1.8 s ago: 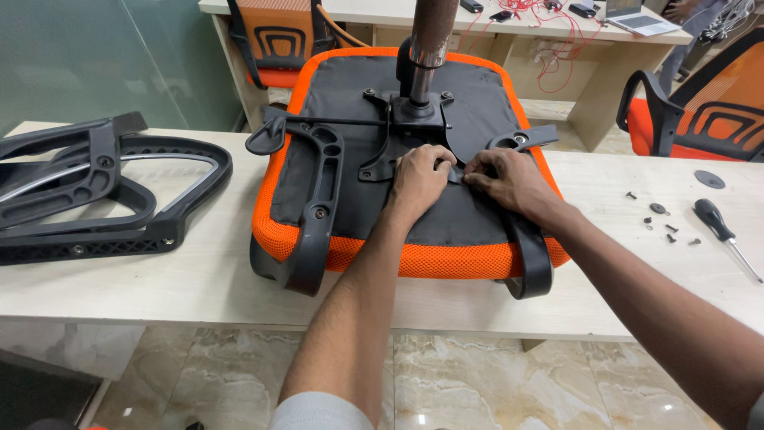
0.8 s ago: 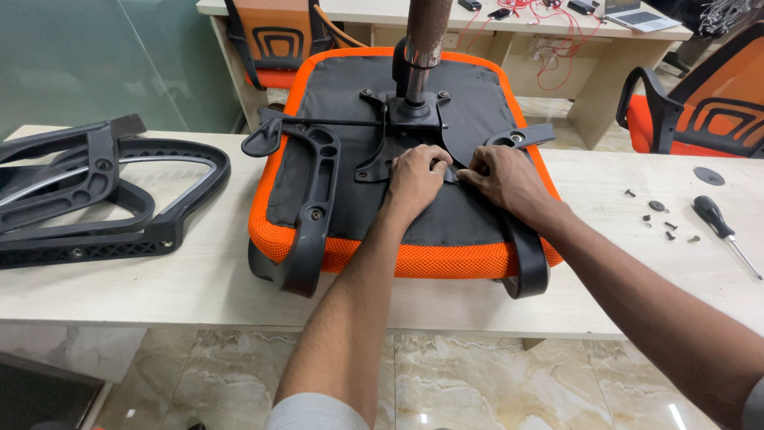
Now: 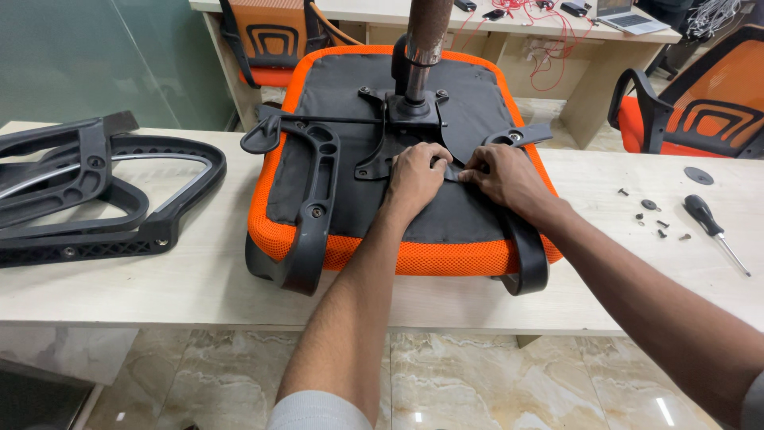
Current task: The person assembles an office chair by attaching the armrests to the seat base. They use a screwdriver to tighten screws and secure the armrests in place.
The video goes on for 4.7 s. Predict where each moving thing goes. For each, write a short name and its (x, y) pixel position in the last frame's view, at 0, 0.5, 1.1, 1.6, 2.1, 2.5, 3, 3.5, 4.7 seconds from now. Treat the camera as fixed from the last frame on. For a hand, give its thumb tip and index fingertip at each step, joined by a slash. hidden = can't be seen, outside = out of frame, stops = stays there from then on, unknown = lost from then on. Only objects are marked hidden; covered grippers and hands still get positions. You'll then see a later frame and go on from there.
black-handled screwdriver: (713, 228) (713, 228) (713, 228) (713, 228) (713, 228) (724, 236) (712, 191) (631, 155) (461, 81)
left hand: (446, 160)/(449, 159) (448, 160)/(450, 158) (483, 170)/(484, 166) (648, 231)/(642, 225) (688, 255)/(681, 246) (679, 254)/(669, 245) (728, 240)/(717, 254) (652, 239)/(638, 246) (429, 153)/(430, 144)
right hand: (462, 179)/(472, 174) (466, 175)/(474, 171) (512, 169)/(513, 165) (635, 238)/(634, 223) (735, 243)/(735, 234) (725, 248)/(731, 236) (720, 200)/(707, 194) (683, 154)/(649, 161) (484, 74)/(462, 82)

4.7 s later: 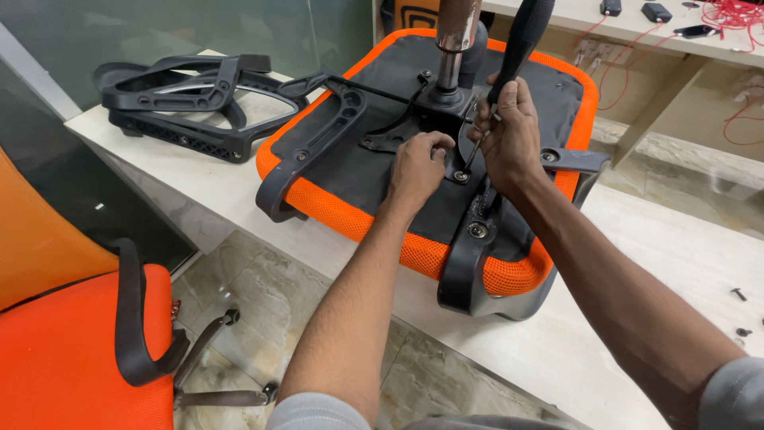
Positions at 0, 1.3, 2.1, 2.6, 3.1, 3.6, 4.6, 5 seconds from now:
black-handled screwdriver: (501, 84) (486, 90) (486, 83) (487, 87) (477, 87) (490, 85) (500, 94) (488, 95)
left hand: (443, 148)/(450, 140) (471, 158)/(473, 153) (476, 152)/(477, 158) (476, 154)/(477, 159) (477, 155)/(477, 163) (477, 159)/(477, 161) (478, 155)/(476, 152) (476, 156)/(476, 152)
right hand: (514, 79)/(492, 83) (489, 80)/(476, 78) (491, 1)/(488, 17) outside/(479, 19) outside/(478, 16) (478, 7)/(490, 30) (513, 11)/(514, 35) (495, 12)/(496, 35)

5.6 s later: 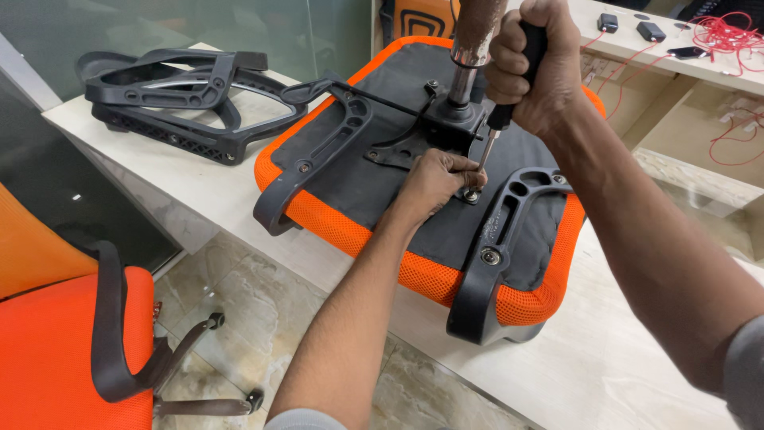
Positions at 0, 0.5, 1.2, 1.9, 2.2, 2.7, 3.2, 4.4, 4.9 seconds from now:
left hand: (484, 178)/(483, 174) (479, 179)/(480, 176) (483, 179)/(482, 175) (484, 178)/(481, 175) (485, 177)/(481, 175) (482, 187)/(478, 179) (476, 154)/(475, 166) (482, 180)/(480, 171) (482, 180)/(480, 174)
right hand: (530, 5)/(526, 50) (492, 12)/(495, 45) (527, 4)/(519, 47) (530, 5)/(521, 43) (529, 3)/(522, 46) (537, 5)/(540, 47) (536, 10)/(537, 44) (521, 5)/(519, 40) (536, 12)/(530, 48)

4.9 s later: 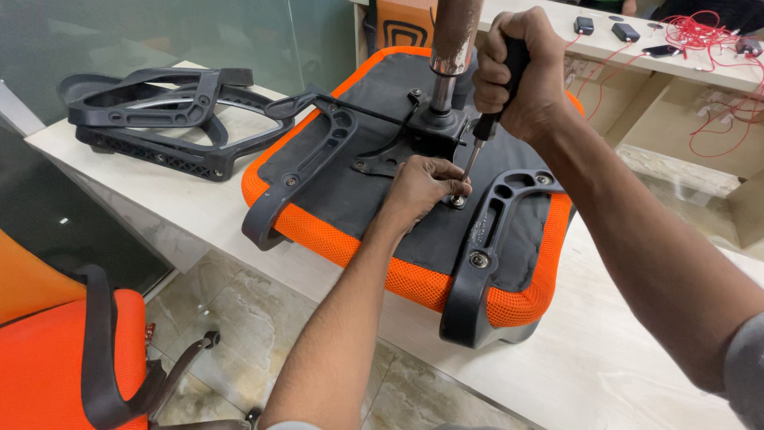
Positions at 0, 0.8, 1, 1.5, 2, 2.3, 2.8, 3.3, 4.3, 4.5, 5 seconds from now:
black-handled screwdriver: (488, 121) (490, 118) (495, 118) (505, 121) (481, 124) (490, 123) (488, 121) (487, 120) (634, 211) (617, 279) (627, 338)
left hand: (468, 187)/(466, 180) (473, 188)/(467, 179) (474, 189)/(466, 178) (474, 190)/(467, 179) (470, 191)/(466, 183) (471, 189)/(465, 180) (474, 183)/(471, 178) (475, 182)/(472, 179) (507, 167)/(504, 167) (660, 246)/(652, 237) (624, 362)/(617, 334)
right hand: (512, 22)/(508, 57) (507, 20)/(505, 55) (521, 17)/(514, 52) (541, 10)/(526, 52) (496, 27)/(487, 61) (519, 20)/(508, 55) (514, 16)/(502, 59) (513, 22)/(502, 58) (619, 152)/(637, 165) (610, 231)/(619, 239) (617, 338)/(629, 310)

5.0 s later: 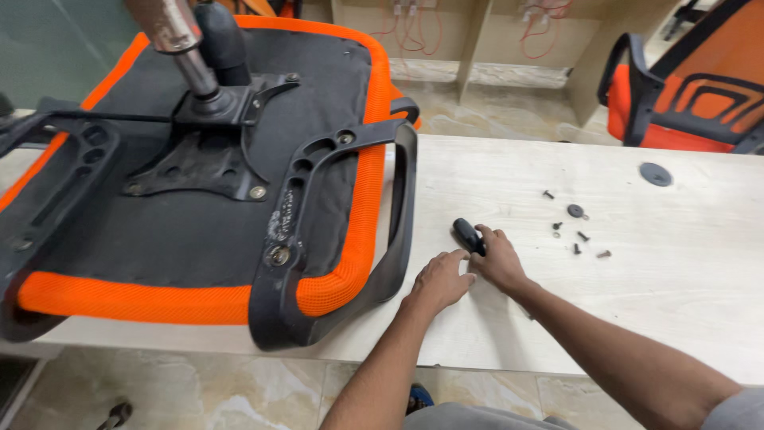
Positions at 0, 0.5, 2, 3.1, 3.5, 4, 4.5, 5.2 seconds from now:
brownish screw: (604, 254) (604, 254) (585, 270) (562, 275) (554, 274) (526, 263) (424, 325) outside
small metal washer: (585, 217) (585, 217) (585, 217) (585, 217) (589, 222) (537, 241) (424, 316) (139, 416)
left hand: (472, 281)/(465, 256) (519, 281)/(513, 263) (602, 262)/(598, 263) (570, 268)/(571, 275) (567, 269)/(567, 271) (530, 257)/(538, 253) (427, 341)/(406, 317) outside
right hand: (474, 257)/(479, 227) (523, 281)/(520, 269) (598, 269)/(595, 270) (595, 216)/(593, 208) (593, 223)/(591, 225) (544, 237)/(537, 239) (426, 325)/(425, 325) outside/(143, 422)

